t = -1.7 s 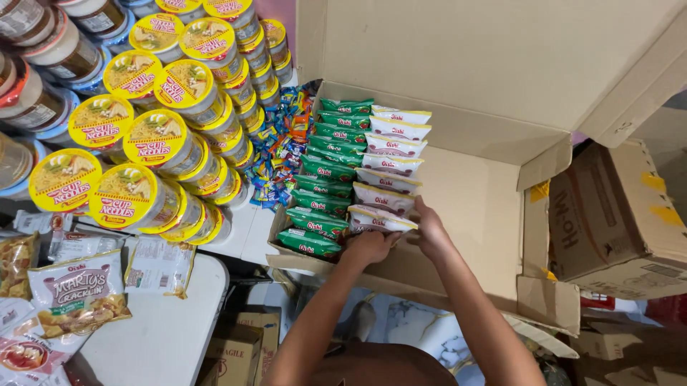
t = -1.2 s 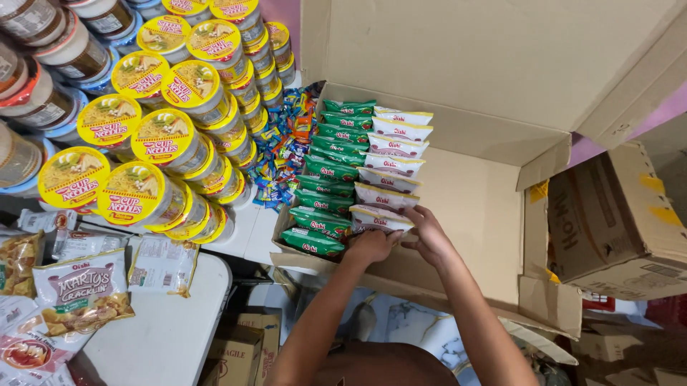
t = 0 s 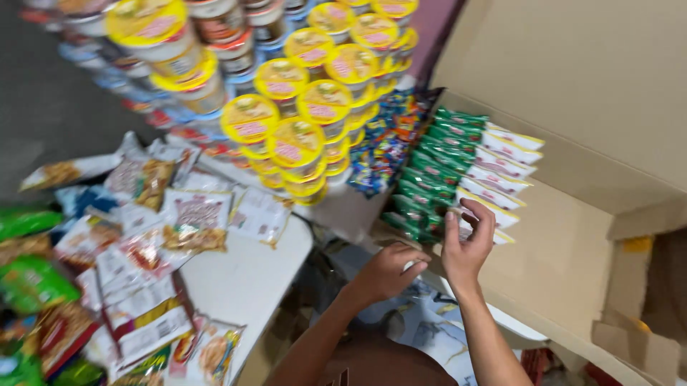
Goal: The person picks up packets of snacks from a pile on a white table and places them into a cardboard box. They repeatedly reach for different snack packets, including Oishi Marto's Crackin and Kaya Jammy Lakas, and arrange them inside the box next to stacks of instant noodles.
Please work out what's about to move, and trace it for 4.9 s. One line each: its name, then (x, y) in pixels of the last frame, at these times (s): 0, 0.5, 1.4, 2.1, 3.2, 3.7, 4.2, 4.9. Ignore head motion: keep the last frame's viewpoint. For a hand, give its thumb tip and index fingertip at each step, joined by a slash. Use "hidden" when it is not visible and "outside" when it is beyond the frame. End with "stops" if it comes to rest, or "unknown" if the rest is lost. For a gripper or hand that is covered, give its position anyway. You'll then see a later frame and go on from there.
white Marty's Cracklin' packet: (492, 233) (492, 233) (492, 233) (492, 233) (492, 233) (492, 233) (492, 233) (489, 204)
white Marty's Cracklin' packet: (73, 172) (73, 172) (73, 172) (67, 188) (58, 224) (154, 234) (249, 232) (447, 216)
left hand: (425, 269)/(427, 263) (276, 278)/(281, 270) (121, 266)/(127, 260) (78, 208)/(61, 200) (60, 240)/(29, 235) (110, 279)/(108, 262) (217, 215)/(214, 206) (434, 180)/(429, 180)
right hand: (451, 213)/(466, 202) (280, 243)/(281, 234) (124, 242)/(126, 232) (87, 202)/(71, 165) (121, 208)/(121, 211) (181, 216)/(188, 204) (263, 227)/(269, 203) (473, 213)/(467, 203)

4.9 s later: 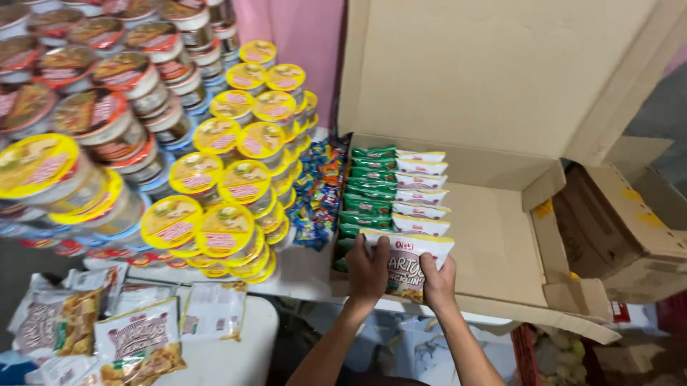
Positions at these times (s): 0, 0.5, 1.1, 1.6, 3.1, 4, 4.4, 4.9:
white Marty's Cracklin' packet: (419, 238) (441, 208) (428, 230) (432, 237) (420, 251) (428, 265) stops
white Marty's Cracklin' packet: (406, 265) (448, 243) (436, 251) (434, 260) (423, 276) (429, 286) stops
left hand: (384, 237)/(379, 237) (446, 215)/(437, 194) (418, 265)/(420, 237) (410, 258)/(418, 238) (416, 274)/(415, 257) (393, 285)/(388, 271) (302, 327)/(303, 320) outside
right hand: (426, 253)/(419, 243) (460, 231)/(458, 227) (436, 256)/(439, 242) (442, 274)/(446, 274) (401, 298)/(399, 297) (378, 315)/(383, 310) (315, 353)/(311, 335) outside

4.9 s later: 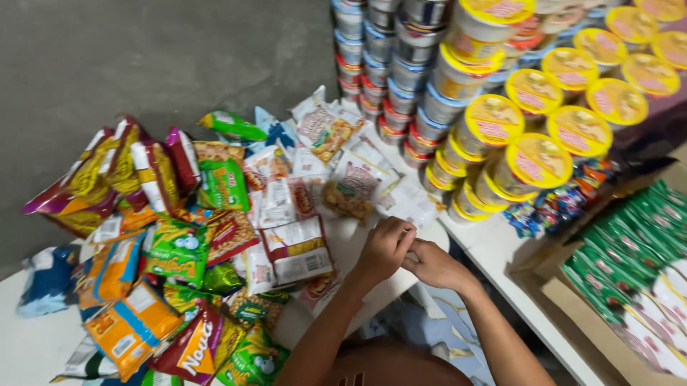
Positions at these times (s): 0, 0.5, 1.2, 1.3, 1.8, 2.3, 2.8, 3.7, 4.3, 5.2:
white Marty's Cracklin' packet: (655, 350) (655, 350) (655, 350) (655, 350) (655, 350) (655, 350) (655, 350) hidden hidden (649, 307)
white Marty's Cracklin' packet: (355, 183) (357, 184) (366, 189) (365, 189) (365, 197) (389, 204) (461, 225) (634, 301) (681, 343) outside
left hand: (412, 235)/(410, 231) (333, 202)/(330, 197) (344, 195)/(330, 178) (343, 196)/(328, 180) (343, 192)/(332, 186) (368, 200)/(359, 203) (459, 235)/(442, 215) (627, 320)/(612, 269) outside (665, 358)/(684, 348)
right hand: (400, 261)/(397, 252) (355, 211)/(365, 200) (372, 202)/(378, 195) (371, 199)/(380, 191) (374, 200)/(381, 194) (404, 208)/(404, 204) (475, 235)/(478, 218) (657, 317)/(654, 300) outside outside

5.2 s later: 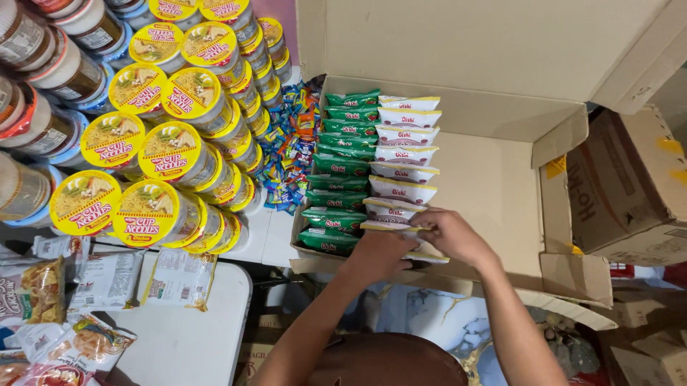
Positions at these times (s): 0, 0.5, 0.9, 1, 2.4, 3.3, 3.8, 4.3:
white Marty's Cracklin' packet: (389, 227) (392, 225) (390, 223) (390, 223) (404, 250) stops
white Marty's Cracklin' packet: (421, 253) (422, 254) (414, 249) (414, 249) (409, 273) stops
left hand: (409, 267)/(415, 248) (401, 247)/(402, 247) (391, 242)/(392, 242) (389, 246)/(391, 242) (353, 283)/(345, 252) outside/(124, 382) outside (41, 330)/(18, 327)
right hand: (422, 235)/(413, 225) (424, 229)/(416, 222) (419, 229)/(415, 224) (415, 228)/(413, 222) (374, 264)/(378, 240) (135, 380)/(119, 370) (75, 354)/(56, 348) (4, 298)/outside

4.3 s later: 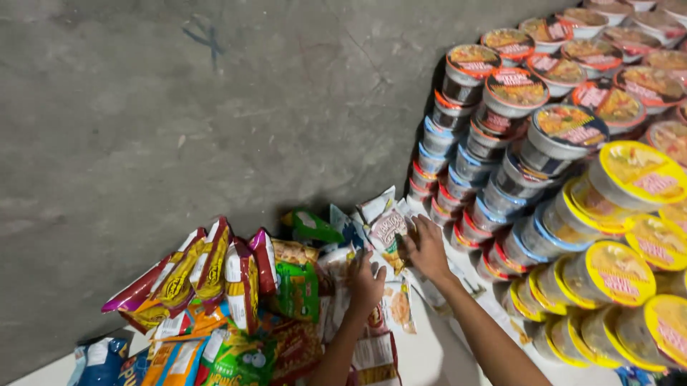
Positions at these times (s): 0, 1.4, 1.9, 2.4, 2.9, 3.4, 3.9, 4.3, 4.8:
white Marty's Cracklin' packet: (391, 233) (417, 277) (457, 328) outside outside outside outside outside outside
left hand: (384, 267)/(373, 251) (399, 246)/(401, 249) (417, 289)/(424, 299) (557, 380)/(547, 372) outside outside outside outside outside
right hand: (406, 238)/(414, 216) (438, 257)/(437, 243) (491, 313)/(488, 299) outside outside outside outside outside outside

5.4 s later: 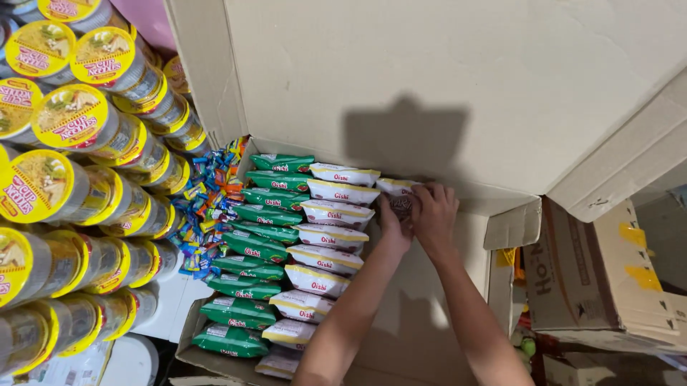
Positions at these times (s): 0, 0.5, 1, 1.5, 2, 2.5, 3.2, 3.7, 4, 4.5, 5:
white Marty's Cracklin' packet: (400, 196) (419, 203) (421, 233) (421, 233) hidden hidden hidden hidden hidden hidden hidden
white Marty's Cracklin' packet: (58, 384) (58, 384) (58, 384) (58, 384) (58, 384) (58, 384) (58, 384) (58, 384) (58, 384) (65, 381) outside
left hand: (380, 196)/(405, 192) (402, 214)/(405, 209) (292, 370)/(293, 329) outside outside outside outside outside outside outside outside
right hand: (414, 198)/(415, 188) (415, 217)/(418, 201) (312, 341)/(314, 322) outside outside outside outside outside outside outside outside

